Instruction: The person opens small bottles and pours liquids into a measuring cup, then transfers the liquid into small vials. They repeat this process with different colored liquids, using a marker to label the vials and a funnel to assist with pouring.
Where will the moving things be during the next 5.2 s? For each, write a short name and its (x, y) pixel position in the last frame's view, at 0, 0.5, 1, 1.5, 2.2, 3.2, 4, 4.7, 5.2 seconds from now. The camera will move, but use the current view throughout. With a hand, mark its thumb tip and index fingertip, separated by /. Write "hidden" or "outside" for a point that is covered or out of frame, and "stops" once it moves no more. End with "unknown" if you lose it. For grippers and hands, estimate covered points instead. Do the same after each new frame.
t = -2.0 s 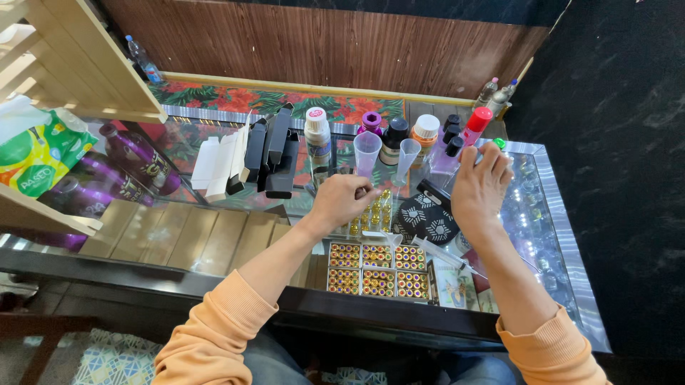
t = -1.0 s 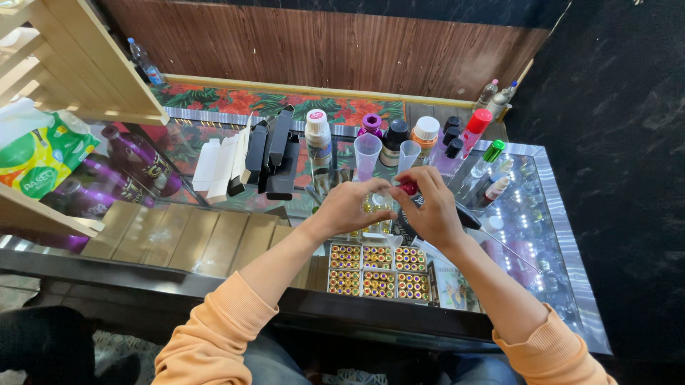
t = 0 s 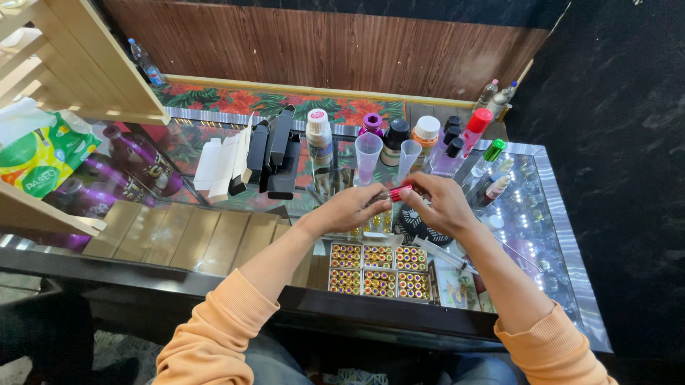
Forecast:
red metallic cap: (400, 194) (423, 180) (453, 180) (459, 178) stops
silver spray pump: hidden (401, 189) (403, 191) (404, 196) (401, 196) (403, 188) (406, 186) (410, 183) (455, 164)
left hand: (391, 203)/(387, 202) (391, 199)/(386, 201) (396, 207)/(388, 200) (402, 209)/(394, 193) (408, 210)/(396, 200) (387, 195)/(388, 201) (386, 191)/(385, 200) (385, 192)/(386, 201) (390, 200)/(388, 193)
right hand: (399, 189)/(401, 189) (426, 167)/(438, 193) (443, 184)/(457, 183) (406, 176)/(419, 201) (405, 185)/(399, 202) (399, 190)/(398, 184) (406, 192)/(400, 174) (407, 187)/(402, 182) (454, 167)/(452, 160)

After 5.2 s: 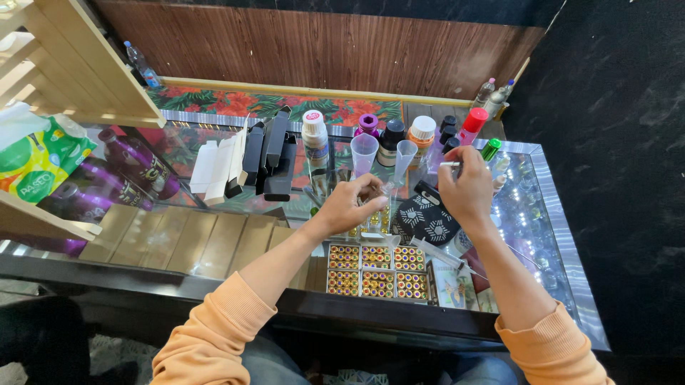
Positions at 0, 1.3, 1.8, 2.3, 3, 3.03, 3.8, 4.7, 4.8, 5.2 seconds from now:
large translucent measuring cup: (364, 155) (364, 155) (364, 155) (364, 155) (364, 155) (364, 155) (362, 157) (384, 167) (387, 167) (392, 171)
small clear glass vial: (369, 197) (375, 196) (377, 197) (377, 198) (384, 203) (383, 203) (384, 205) (378, 205) stops
small clear funnel: hidden hidden (404, 190) (404, 191) (389, 188) (388, 187) (388, 186) (382, 189) stops
left hand: (385, 201)/(383, 194) (383, 202)/(380, 192) (384, 206)/(384, 191) (388, 207)/(387, 191) (391, 208)/(389, 194) (390, 208)/(388, 194) (362, 192)/(355, 162) (373, 185)/(374, 177) (374, 187)/(376, 181) (376, 188)/(379, 183)
right hand: (449, 167)/(447, 159) (398, 224)/(390, 218) (416, 186)/(413, 182) (414, 187)/(410, 181) (389, 208)/(388, 187) (388, 207)/(387, 187) (388, 208)/(384, 187) (393, 194)/(396, 177) (393, 194)/(398, 178) (391, 192)/(406, 178)

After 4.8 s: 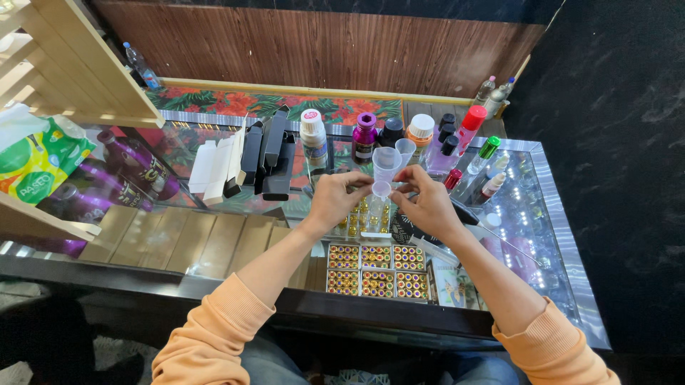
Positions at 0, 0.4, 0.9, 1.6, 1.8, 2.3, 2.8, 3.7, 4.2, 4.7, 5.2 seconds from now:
large translucent measuring cup: (385, 167) (391, 171) (400, 175) (406, 175) (420, 169) (432, 158) (441, 149) (424, 159) (419, 162) (415, 165) (413, 166)
left hand: (373, 187)/(375, 180) (375, 188)/(379, 183) (380, 193)/(377, 188) (382, 213)/(380, 197) (380, 211)/(378, 195) (385, 212)/(384, 191) (387, 212)/(387, 188) (384, 192)/(379, 178) (382, 187)/(381, 178) stops
right hand: (392, 194)/(397, 178) (390, 192)/(405, 177) (401, 198)/(413, 173) (392, 190)/(413, 168) (407, 180)/(420, 162) (410, 169)/(426, 149) (421, 161)/(437, 140) (418, 170)/(430, 142) (418, 173)/(422, 145) (419, 174)/(417, 149) (421, 174)/(415, 149)

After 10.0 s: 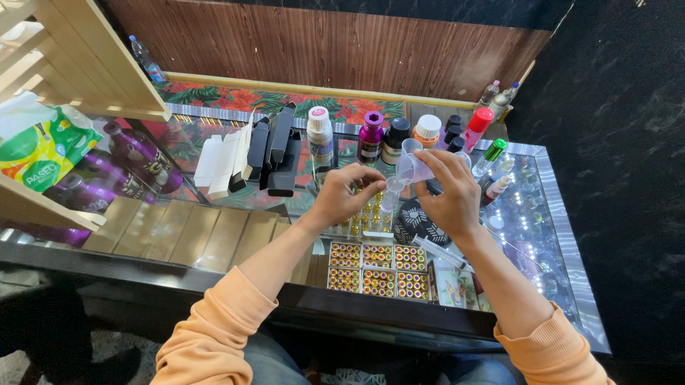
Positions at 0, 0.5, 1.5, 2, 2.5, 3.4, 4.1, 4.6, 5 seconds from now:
left hand: (386, 184)/(385, 179) (386, 184)/(385, 180) (386, 184)/(386, 179) (386, 184)/(385, 179) (386, 183)/(385, 179) (386, 184)/(386, 179) (387, 184)/(386, 180) (386, 184)/(385, 179) (392, 199)/(386, 177)

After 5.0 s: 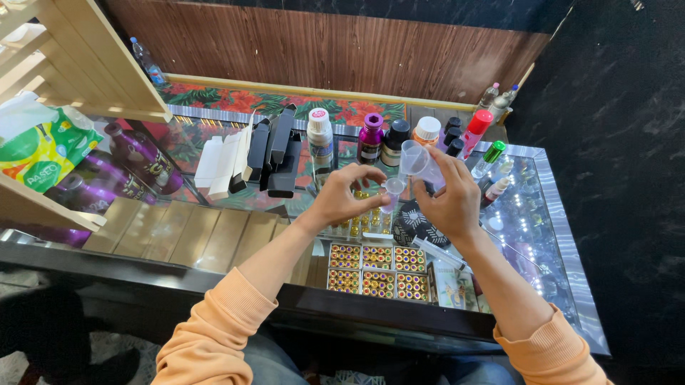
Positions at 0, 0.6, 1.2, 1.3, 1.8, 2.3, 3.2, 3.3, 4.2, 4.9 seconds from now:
large translucent measuring cup: (422, 166) (419, 173) (408, 176) (406, 175) (406, 175) (406, 175) (406, 175) (406, 175) (406, 175) (386, 169)
small clear glass vial: (390, 201) (386, 198) (374, 181) (376, 181) (376, 194) (379, 195) (380, 196) (380, 195) (376, 189) (378, 197)
small clear funnel: (395, 186) (391, 184) (379, 165) (380, 165) (387, 179) (398, 177) (428, 159) (438, 159) hidden hidden
left hand: (392, 201)/(387, 178) (392, 210)/(384, 193) (384, 191)/(375, 173) (383, 190)/(376, 173) (383, 202)/(381, 184) (381, 203)/(383, 187) (383, 206)/(384, 189) (383, 206)/(384, 188) (382, 199)/(380, 182) (382, 208)/(384, 192)
right hand: (416, 176)/(428, 149) (411, 181)/(424, 155) (399, 189)/(429, 146) (399, 189)/(427, 145) (396, 190)/(402, 172) (408, 183)/(405, 181) (438, 165)/(438, 163) (449, 164)/(449, 164) (408, 199)/(415, 203) (397, 213)/(384, 200)

